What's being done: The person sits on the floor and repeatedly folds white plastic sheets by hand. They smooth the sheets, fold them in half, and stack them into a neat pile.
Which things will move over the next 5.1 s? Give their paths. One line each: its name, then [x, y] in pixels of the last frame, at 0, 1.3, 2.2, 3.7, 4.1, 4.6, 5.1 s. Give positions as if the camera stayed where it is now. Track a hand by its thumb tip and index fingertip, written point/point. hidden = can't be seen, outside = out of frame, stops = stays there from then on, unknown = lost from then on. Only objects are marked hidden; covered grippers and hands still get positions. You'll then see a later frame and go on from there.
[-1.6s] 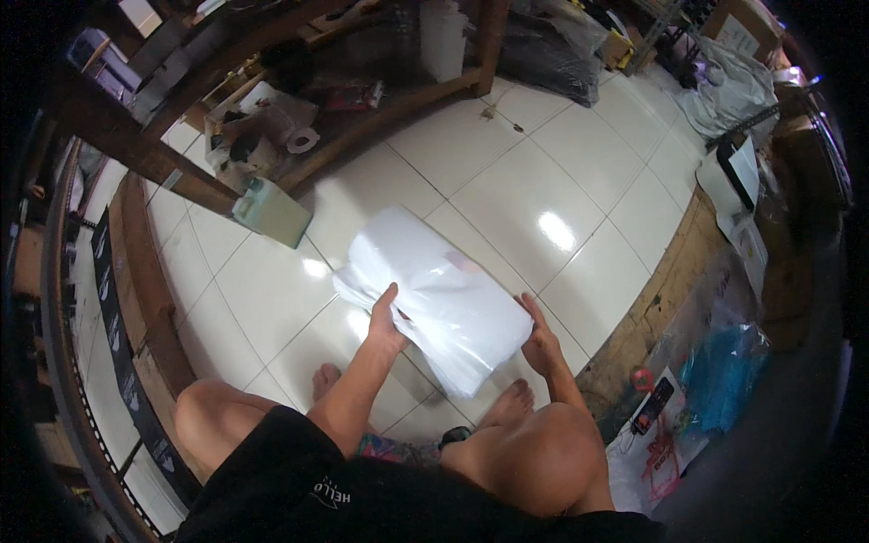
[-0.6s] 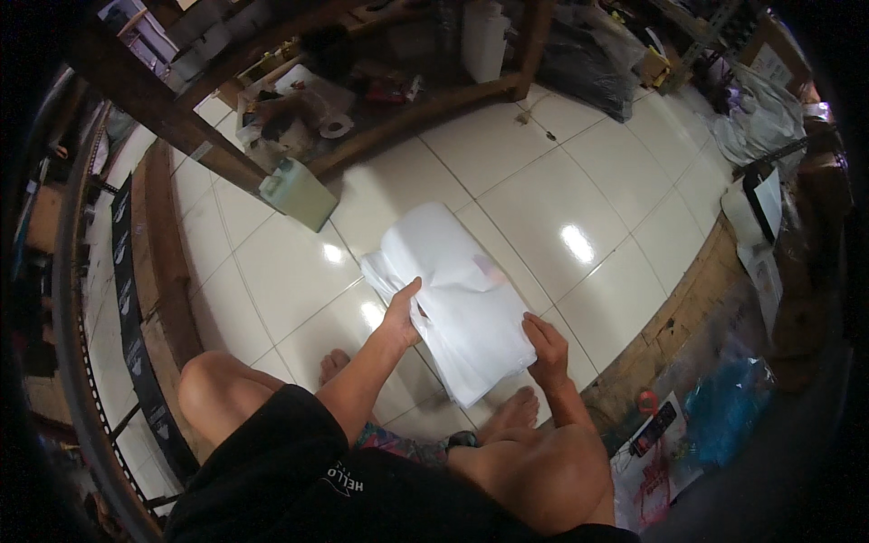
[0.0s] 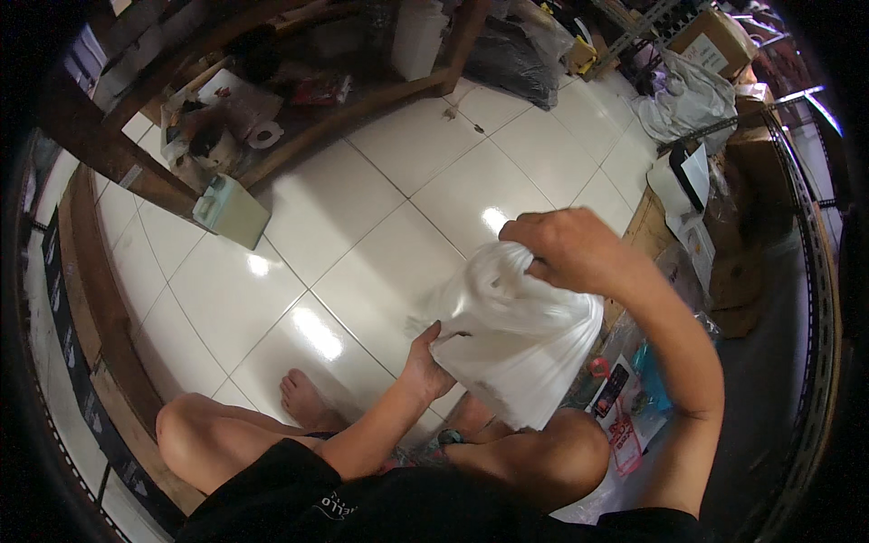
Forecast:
stack of white plastic bags: [513, 330] [472, 339] [487, 310] [482, 300] stops
left hand: [436, 321]/[464, 321] [411, 278]/[440, 289] [431, 259]/[455, 282] [431, 260]/[461, 275] stops
right hand: [531, 272]/[509, 237] [487, 283]/[462, 278] [510, 247]/[487, 224] [512, 274]/[492, 248] [510, 272]/[485, 270] [517, 265]/[491, 257] [512, 273]/[481, 272]

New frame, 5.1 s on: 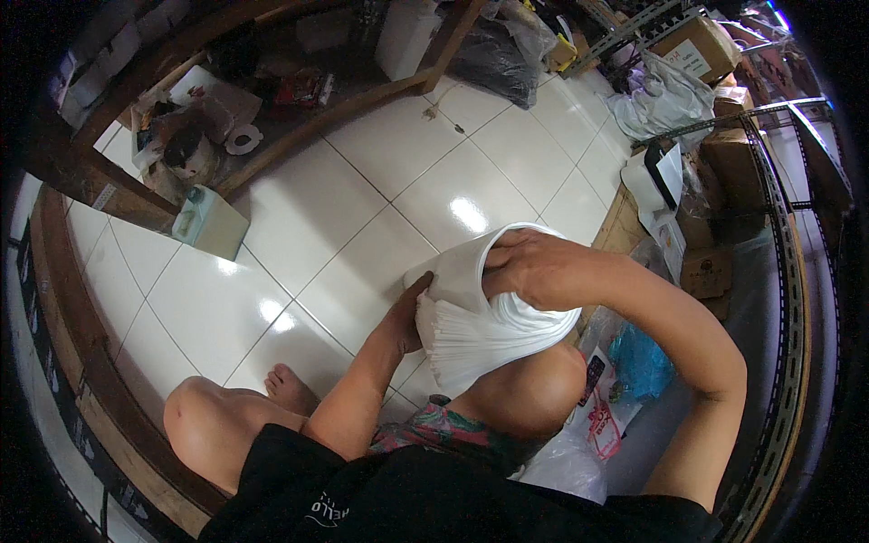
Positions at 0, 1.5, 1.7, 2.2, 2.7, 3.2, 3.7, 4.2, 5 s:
left hand: [431, 270]/[456, 287] [432, 270]/[456, 285] [432, 270]/[456, 286] [430, 267]/[454, 283] [432, 267]/[454, 283] [435, 269]/[455, 289] [449, 285]/[459, 288] [457, 309]/[463, 299] [440, 283]/[454, 291]
right hand: [514, 289]/[484, 288] [536, 254]/[537, 233] [538, 256]/[541, 237] [531, 282]/[526, 259] [524, 284]/[500, 278] [525, 286]/[512, 281] [522, 270]/[505, 249] [505, 230]/[519, 175] [553, 236]/[577, 172]

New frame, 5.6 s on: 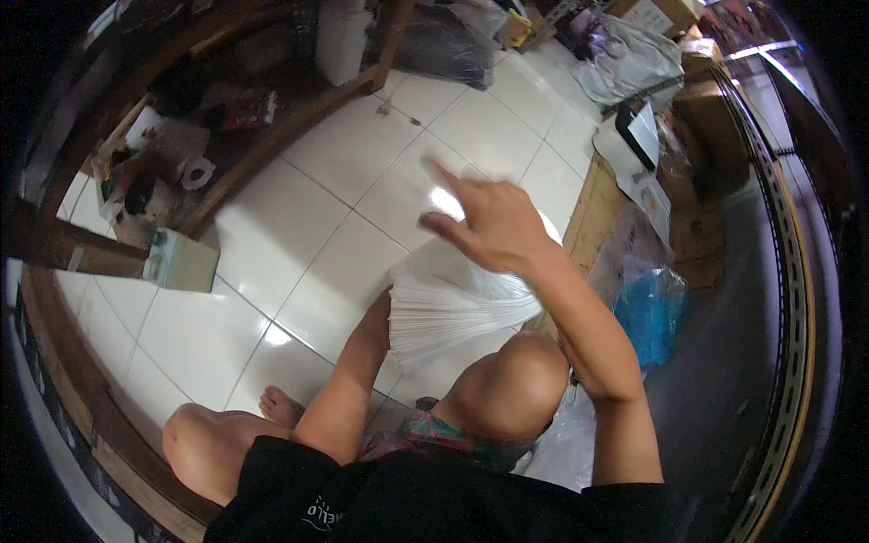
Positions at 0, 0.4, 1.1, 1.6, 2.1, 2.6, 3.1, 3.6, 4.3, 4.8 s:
stack of white plastic bags: [462, 291] [458, 297] [466, 277] [470, 277] [471, 277] [472, 277] [474, 283] [472, 290] [478, 278] [477, 285]
left hand: [429, 296]/[436, 289] [430, 289]/[442, 286] [425, 280]/[444, 279] [427, 286]/[439, 283] [444, 309]/[446, 285] [444, 314]/[444, 285] [444, 316]/[446, 288] [433, 291]/[441, 281] [443, 318]/[444, 283] [443, 310]/[446, 289]
right hand: [434, 221]/[449, 152] [413, 250]/[426, 153] [500, 209]/[522, 126] [443, 185]/[456, 110] [512, 232]/[494, 211] [503, 232]/[499, 219] [517, 264]/[505, 250] [514, 278]/[502, 276] [526, 240]/[514, 226] [518, 248]/[496, 241]

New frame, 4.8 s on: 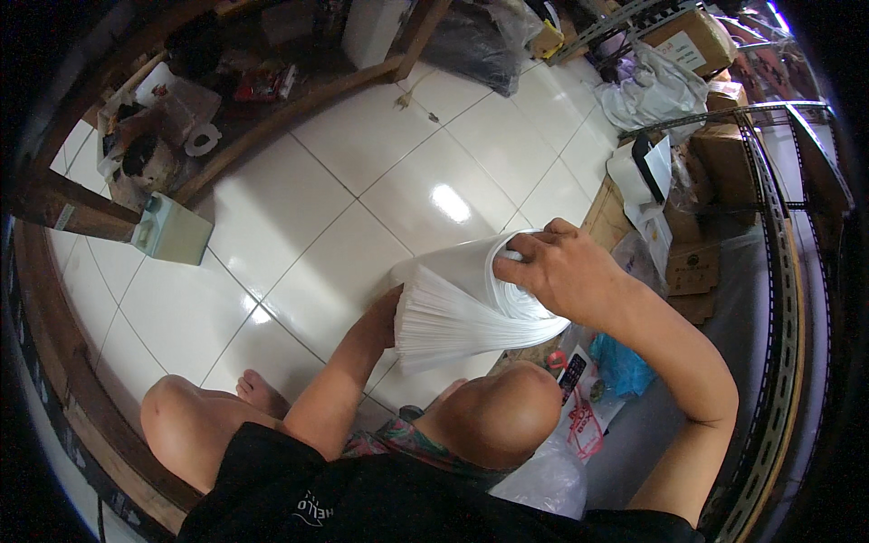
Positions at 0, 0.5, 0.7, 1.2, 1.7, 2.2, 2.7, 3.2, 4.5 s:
stack of white plastic bags: [472, 301] [469, 303] [475, 290] [473, 294] [479, 292] [472, 288] [472, 284] [481, 292] [388, 289]
left hand: [432, 319]/[438, 298] [433, 321]/[435, 296] [439, 319]/[443, 300] [436, 317]/[441, 303] [437, 312]/[443, 302] [435, 310]/[440, 304] [432, 306]/[438, 302] [434, 307]/[439, 305] [321, 325]/[309, 303]
right hand: [523, 273]/[501, 263] [517, 281]/[488, 273] [518, 264]/[505, 242] [526, 258]/[514, 219] [541, 261]/[527, 226] [488, 228]/[493, 182] [524, 237]/[539, 177] [537, 254]/[511, 216] [479, 305]/[471, 296]

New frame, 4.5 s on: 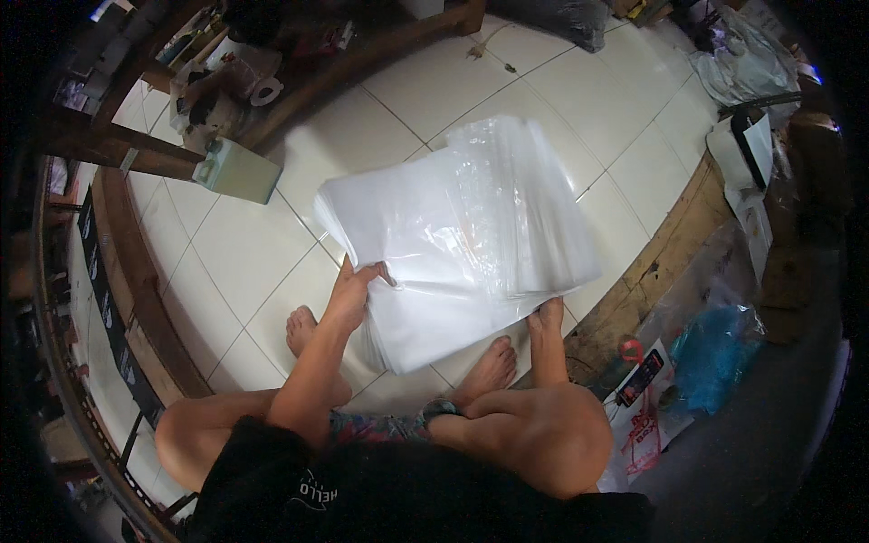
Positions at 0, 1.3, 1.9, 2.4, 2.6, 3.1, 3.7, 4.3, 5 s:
stack of white plastic bags: [459, 242] [451, 250] [445, 248] [448, 245] [447, 247] [450, 254] [451, 250] [447, 255] [443, 256]
left hand: [377, 267]/[372, 246] [343, 276]/[346, 278] [340, 273]/[337, 270] [321, 264]/[309, 265] [363, 189]/[342, 173] [491, 157]/[473, 138] [435, 151]/[415, 128] [347, 294]/[325, 297] [343, 297]/[316, 291]
right hand: [560, 274]/[553, 264] [544, 211]/[548, 198] [539, 195]/[553, 202] [564, 203]/[575, 205] [597, 285]/[602, 282] [533, 308]/[530, 311] [577, 308]/[586, 305] [548, 212]/[557, 218] [520, 258]/[532, 217]

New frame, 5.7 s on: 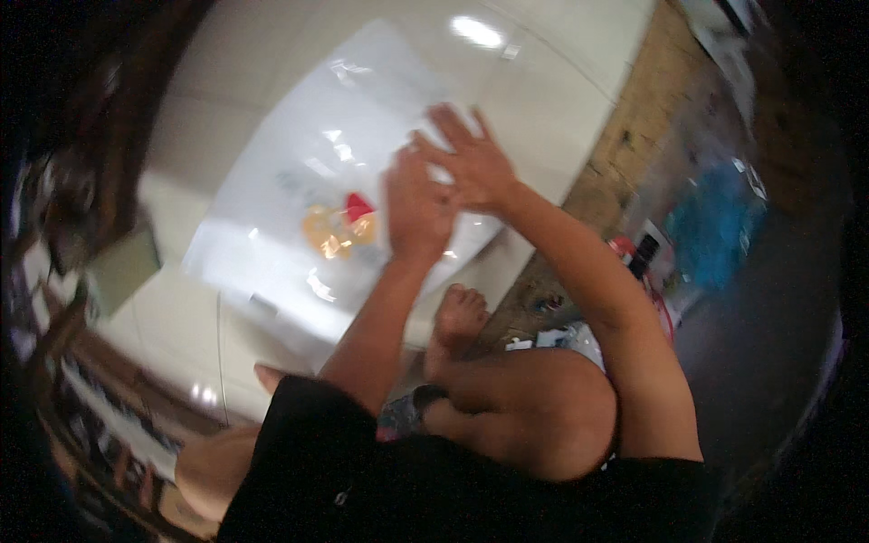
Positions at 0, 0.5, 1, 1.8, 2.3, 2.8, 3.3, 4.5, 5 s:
left hand: [453, 195]/[414, 153] [338, 266]/[294, 243] unknown
right hand: [425, 187]/[415, 135] [420, 177]/[409, 133] [437, 212]/[434, 157] [441, 208]/[430, 161] [452, 202]/[439, 156] [444, 199]/[432, 154] unknown

